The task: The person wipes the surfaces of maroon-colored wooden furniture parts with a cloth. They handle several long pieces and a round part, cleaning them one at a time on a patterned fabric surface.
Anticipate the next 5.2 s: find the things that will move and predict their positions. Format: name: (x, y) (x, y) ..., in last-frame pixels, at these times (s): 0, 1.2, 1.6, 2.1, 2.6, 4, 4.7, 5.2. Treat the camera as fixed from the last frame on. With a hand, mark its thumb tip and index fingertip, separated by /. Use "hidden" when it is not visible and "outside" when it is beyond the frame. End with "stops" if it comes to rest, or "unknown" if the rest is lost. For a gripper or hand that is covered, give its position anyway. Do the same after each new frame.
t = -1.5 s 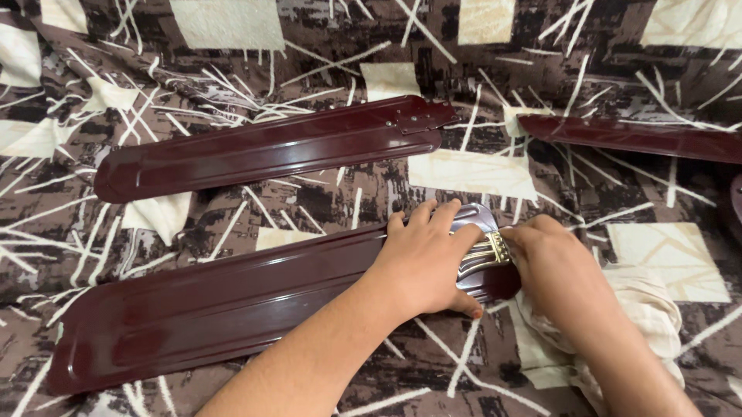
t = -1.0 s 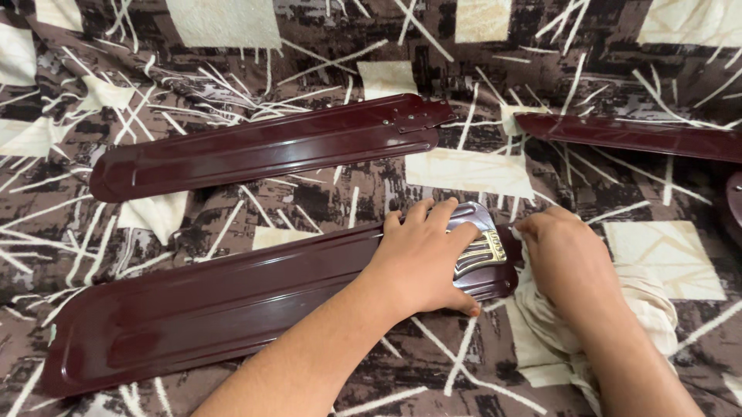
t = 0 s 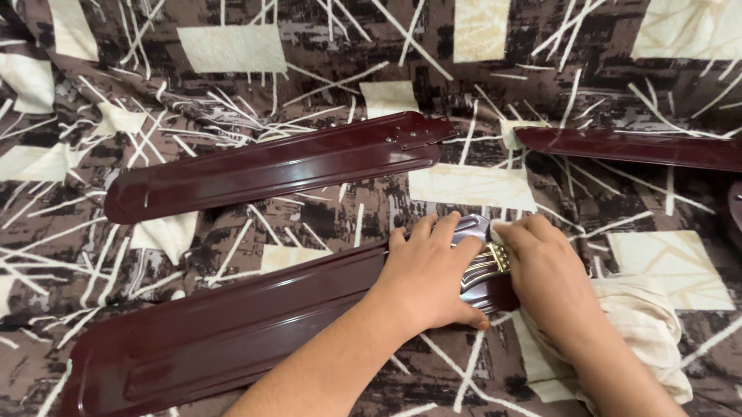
maroon fan blade with gold ornament: (296, 322) (291, 319) (303, 319) (317, 303) (318, 302) (315, 306) (318, 302) (315, 300)
off-white cleaning cloth: (626, 330) (624, 331) (586, 330) (626, 329) (626, 329) (622, 326) (591, 354) (621, 326)
left hand: (482, 331)/(474, 242) (482, 328)/(474, 246) (465, 336)/(459, 222) (476, 305)/(481, 235) (476, 314)/(483, 235) (470, 320)/(478, 229) (471, 320)/(476, 230) (480, 326)/(491, 247)
right hand: (509, 243)/(503, 229) (513, 240)/(505, 226) (539, 248)/(555, 237) (489, 277)/(492, 264) (489, 291)/(490, 279) (502, 275)/(499, 267) (537, 282)/(537, 269) (517, 285)/(524, 272)

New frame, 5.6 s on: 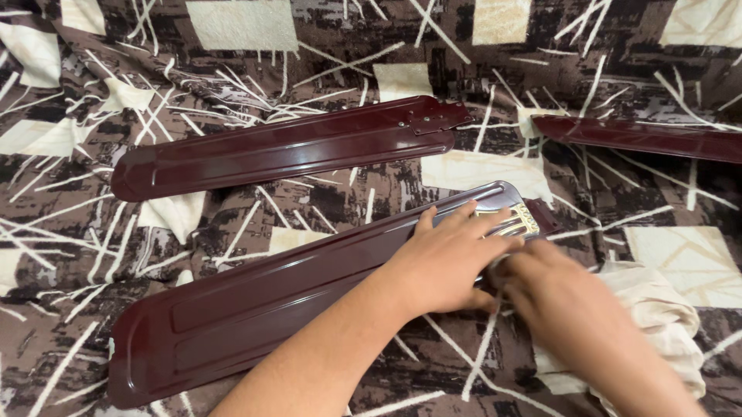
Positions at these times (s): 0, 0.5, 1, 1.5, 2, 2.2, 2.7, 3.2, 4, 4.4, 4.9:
maroon fan blade with gold ornament: (325, 290) (333, 290) (370, 292) (371, 293) (370, 290) (376, 292) (376, 290) (393, 284) (398, 283) (402, 278) (396, 277)
off-white cleaning cloth: (640, 327) (608, 344) (659, 332) (660, 323) (659, 322) (638, 348) (641, 351) (657, 316) (637, 323) (646, 323) (609, 339)
left hand: (493, 315)/(517, 234) (455, 308)/(444, 209) (495, 347)/(494, 239) (496, 344)/(493, 237) (496, 343)/(492, 238) (498, 341)/(493, 238) (483, 340)/(490, 229) (483, 320)/(482, 225) (483, 316)/(472, 219) (485, 311)/(472, 215) (481, 315)/(476, 224)
right hand: (505, 287)/(506, 269) (549, 250)/(550, 247) (558, 243)/(541, 235) (553, 233)/(536, 227) (558, 240)/(539, 234) (609, 245)/(597, 243) (598, 269)/(601, 239) (542, 246)/(547, 227) (500, 299)/(497, 281) (525, 288)/(528, 283) (592, 245)/(566, 199)

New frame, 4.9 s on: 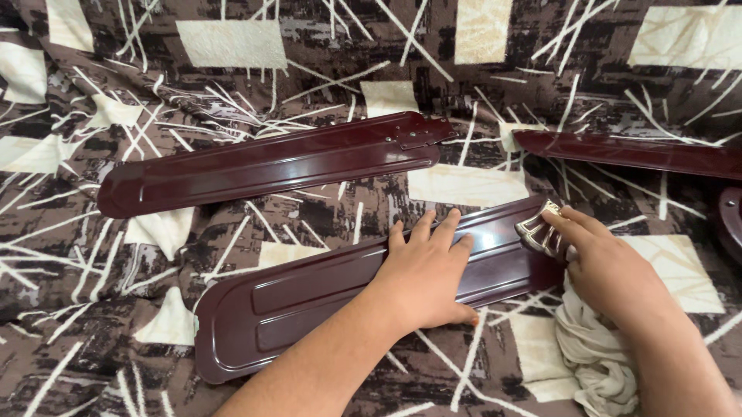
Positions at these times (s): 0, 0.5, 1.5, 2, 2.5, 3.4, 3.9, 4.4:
maroon fan blade with gold ornament: (388, 288) (391, 287) (395, 286) (394, 287) (396, 284) (406, 284) (411, 282) (442, 265)
off-white cleaning cloth: (594, 345) (594, 343) (600, 318) (608, 320) (616, 326) (622, 330) (625, 325) (577, 340)
left hand: (472, 324)/(465, 236) (476, 322)/(456, 223) (462, 319)/(449, 213) (467, 324)/(462, 202) (470, 321)/(461, 205) (455, 339)/(465, 214) (447, 331)/(449, 221) (478, 319)/(490, 215)
right hand: (574, 255)/(549, 211) (533, 261)/(544, 238) (488, 272)/(460, 239) (502, 257)/(476, 228) (488, 271)/(489, 256) (518, 292)/(521, 276) (507, 294)/(498, 281) (548, 282)/(538, 273)

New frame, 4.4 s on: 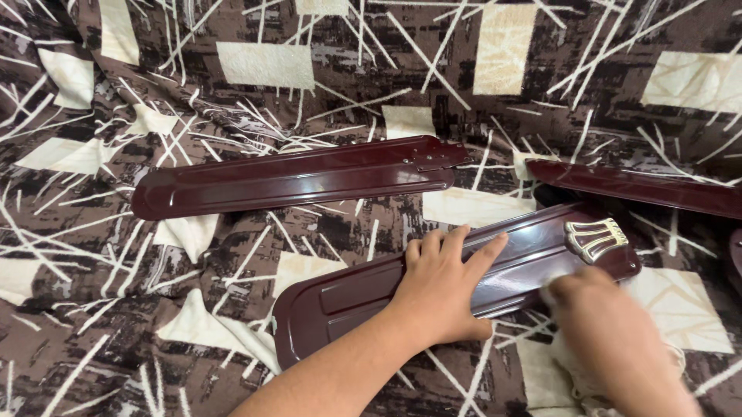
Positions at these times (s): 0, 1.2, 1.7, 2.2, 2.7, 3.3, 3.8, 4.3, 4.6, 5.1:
maroon fan blade with gold ornament: (454, 281) (478, 283) (485, 280) (486, 285) (481, 281) (487, 277) (485, 277) (489, 277) (490, 275) (487, 270)
off-white cleaning cloth: (586, 365) (606, 363) (625, 352) (637, 363) (622, 355) (633, 351) (606, 378) (636, 365) (634, 384) (641, 353)
left hand: (487, 336)/(503, 236) (460, 346)/(447, 230) (459, 335)/(447, 228) (463, 339)/(443, 237) (463, 337)/(439, 241) (468, 337)/(440, 238) (466, 334)/(445, 235) (461, 325)/(450, 233) (470, 335)/(451, 232) (468, 332)/(449, 229)
right hand: (558, 305)/(549, 296) (591, 280)/(585, 272) (556, 263)/(551, 253) (523, 263)/(517, 238) (503, 296)/(474, 252) (522, 284)/(527, 280) (578, 307)/(581, 306) (491, 327)/(484, 314) (609, 306)/(607, 301) (556, 320)/(552, 309)

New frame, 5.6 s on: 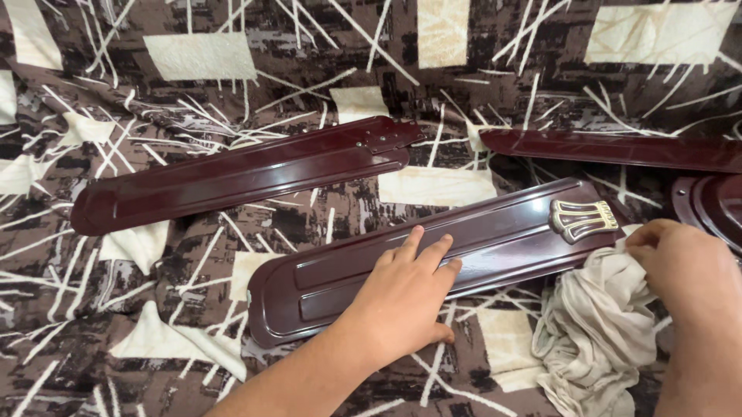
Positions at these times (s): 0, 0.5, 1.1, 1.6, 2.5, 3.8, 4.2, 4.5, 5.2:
maroon fan blade with gold ornament: (436, 261) (449, 255) (455, 248) (487, 248) (490, 253) (489, 250) (489, 243) (492, 245) (495, 235)
off-white cleaning cloth: (594, 330) (581, 326) (547, 317) (586, 318) (586, 321) (574, 339) (584, 317) (583, 316) (591, 306)
left hand: (447, 342)/(457, 260) (453, 285)/(464, 256) (405, 316)/(378, 220) (438, 311)/(415, 226) (397, 236)/(377, 236) (421, 250)/(412, 225) (421, 249)/(412, 224) (425, 250)/(415, 223) (469, 280)/(477, 229)
right hand: (628, 252)/(631, 246) (522, 266)/(528, 265) (532, 251)/(540, 242) (474, 254)/(469, 221) (552, 217)/(551, 190) (521, 281)/(518, 271) (462, 305)/(458, 287) (459, 314)/(453, 293) (480, 299)/(485, 283)

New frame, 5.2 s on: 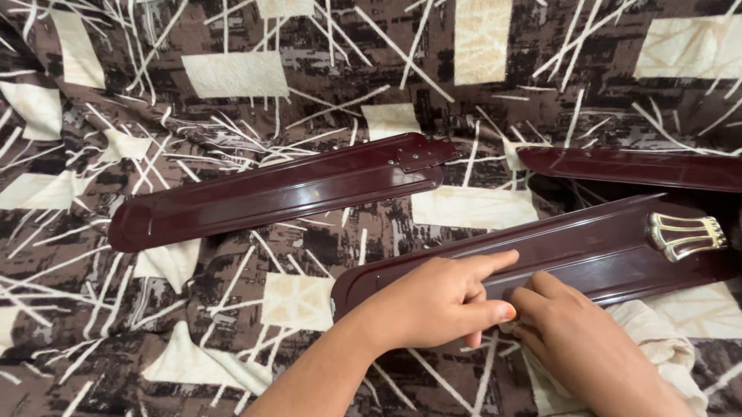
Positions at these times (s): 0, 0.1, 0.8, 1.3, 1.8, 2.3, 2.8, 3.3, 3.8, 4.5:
maroon fan blade with gold ornament: (533, 264) (536, 263) (523, 280) (517, 278) (522, 283) (518, 280) (513, 282) (512, 282) (520, 284) (525, 285)
off-white cleaning cloth: (643, 345) (645, 345) (612, 351) (609, 374) (536, 389) (533, 392) (583, 371) (521, 392) (598, 384) (634, 371)
left hand: (505, 314)/(512, 256) (507, 318)/(515, 258) (410, 271)/(391, 257) (404, 258)/(401, 261) (405, 224)/(401, 267) (395, 214)/(404, 257) (397, 215)/(401, 249) (414, 261)/(399, 257) (463, 314)/(447, 242) (412, 314)/(403, 285)
right hand: (514, 330)/(519, 312) (513, 332)/(517, 315) (588, 271)/(589, 270) (451, 308)/(463, 256) (358, 381)/(323, 342) (363, 363)/(323, 339) (457, 279)/(443, 258) (359, 383)/(352, 368) (524, 325)/(533, 320) (625, 289)/(639, 256)

